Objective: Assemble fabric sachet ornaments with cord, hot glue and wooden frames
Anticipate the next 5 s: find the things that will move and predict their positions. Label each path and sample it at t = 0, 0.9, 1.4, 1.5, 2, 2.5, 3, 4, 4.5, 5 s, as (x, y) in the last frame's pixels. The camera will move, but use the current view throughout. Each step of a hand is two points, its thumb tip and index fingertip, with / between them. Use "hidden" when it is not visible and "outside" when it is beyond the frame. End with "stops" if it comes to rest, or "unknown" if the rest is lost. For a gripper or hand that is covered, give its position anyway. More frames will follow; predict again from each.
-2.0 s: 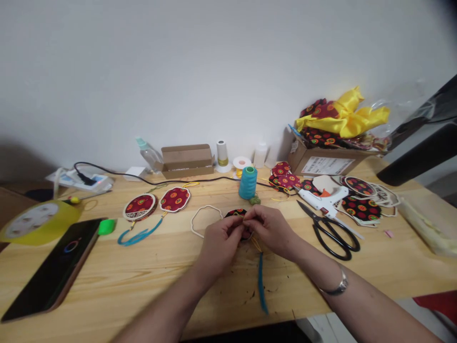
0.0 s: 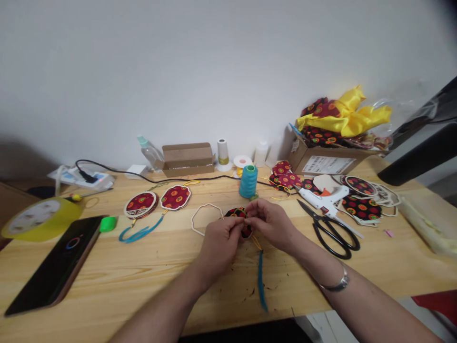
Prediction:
right hand: (247, 221)/(245, 214) (246, 219)/(248, 210) (246, 220)/(248, 211) (245, 221)/(248, 210) (247, 221)/(249, 212) (247, 214)/(245, 211) (243, 220)/(246, 225) (242, 223)/(247, 228) (247, 217)/(246, 218) (247, 217)/(251, 220)

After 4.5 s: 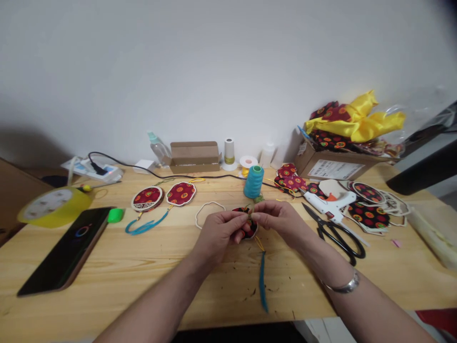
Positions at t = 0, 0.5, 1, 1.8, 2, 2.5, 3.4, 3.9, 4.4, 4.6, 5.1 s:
right hand: (252, 216)/(250, 217) (252, 216)/(256, 220) (248, 216)/(247, 223) (254, 213)/(250, 213) (254, 213)/(251, 215) (252, 217)/(249, 222) (245, 235)/(243, 236) (244, 219)/(247, 223) (245, 221)/(246, 231) (246, 224)/(248, 234) (251, 209)/(249, 215)

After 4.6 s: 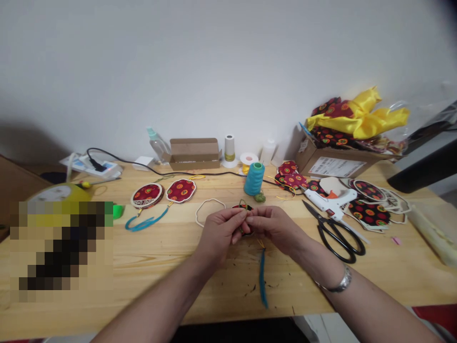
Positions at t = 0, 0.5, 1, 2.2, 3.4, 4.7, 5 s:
left hand: (249, 212)/(252, 219) (248, 211)/(250, 221) (251, 215)/(255, 221) (253, 217)/(255, 229) (252, 215)/(252, 226) (249, 211)/(247, 214) (249, 217)/(251, 218)
right hand: (246, 220)/(248, 231) (251, 206)/(249, 212) (245, 218)/(245, 215) (249, 211)/(255, 218) (249, 216)/(249, 217) (255, 209)/(253, 213) (253, 209)/(253, 213)

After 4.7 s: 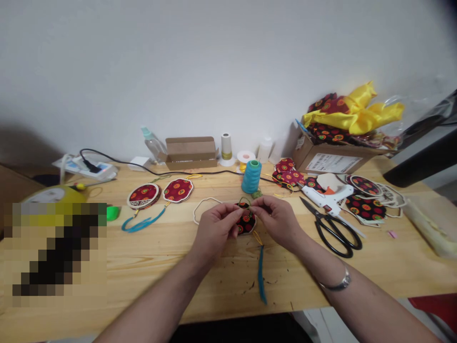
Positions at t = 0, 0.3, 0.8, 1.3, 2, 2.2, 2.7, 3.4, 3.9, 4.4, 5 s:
thin yellow cord with green bead: (246, 206) (248, 207) (246, 209) (245, 211) (245, 206) (245, 208) (245, 212) (244, 214) (244, 215) (245, 218) (246, 218)
left hand: (246, 209)/(244, 212) (246, 215)/(249, 216) (245, 220)/(247, 218) (248, 223)/(250, 220) (241, 207)/(242, 203) (245, 211)/(246, 207) (243, 218)/(249, 213) (246, 217)/(248, 219) (249, 215)/(245, 225) (248, 215)/(242, 227) (248, 218)/(244, 224)
right hand: (253, 207)/(250, 211) (250, 207)/(250, 210) (248, 209)/(250, 211) (247, 209)/(252, 212) (250, 208)/(252, 211) (251, 210)/(250, 214) (252, 213)/(248, 218) (249, 214)/(246, 220) stops

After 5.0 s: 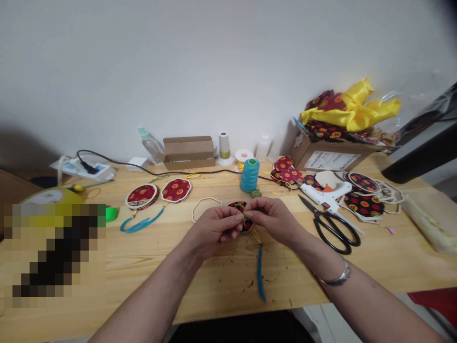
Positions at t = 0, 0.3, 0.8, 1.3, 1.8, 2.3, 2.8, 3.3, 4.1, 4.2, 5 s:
left hand: (246, 216)/(242, 223) (245, 215)/(243, 219) (242, 209)/(239, 214) (243, 209)/(244, 213) (243, 211)/(240, 215) (243, 208)/(243, 215) (242, 209)/(243, 217) (243, 207)/(242, 216) (247, 213)/(249, 225) (246, 213)/(250, 224) (243, 209)/(242, 213)
right hand: (244, 214)/(244, 217) (243, 213)/(242, 215) (245, 210)/(247, 215) (246, 217)/(242, 218) (245, 223)/(242, 220) (248, 212)/(243, 216) (239, 215)/(240, 222) (244, 211)/(244, 217) (244, 213)/(248, 215) (245, 212)/(247, 215) (250, 208)/(250, 213)

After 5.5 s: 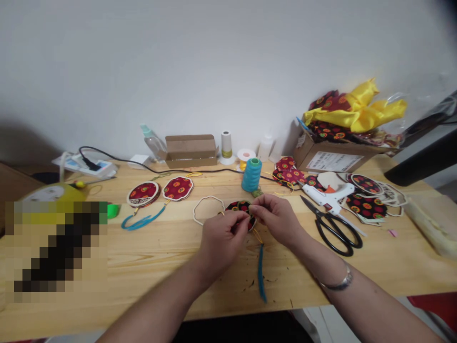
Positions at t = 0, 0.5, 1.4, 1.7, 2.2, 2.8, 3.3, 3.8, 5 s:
left hand: (247, 220)/(252, 220) (248, 224)/(251, 225) (244, 218)/(247, 215) (243, 218)/(247, 213) (243, 218)/(253, 217) (249, 214)/(254, 220) (250, 216)/(253, 219) (250, 217)/(254, 220) (244, 208)/(244, 210)

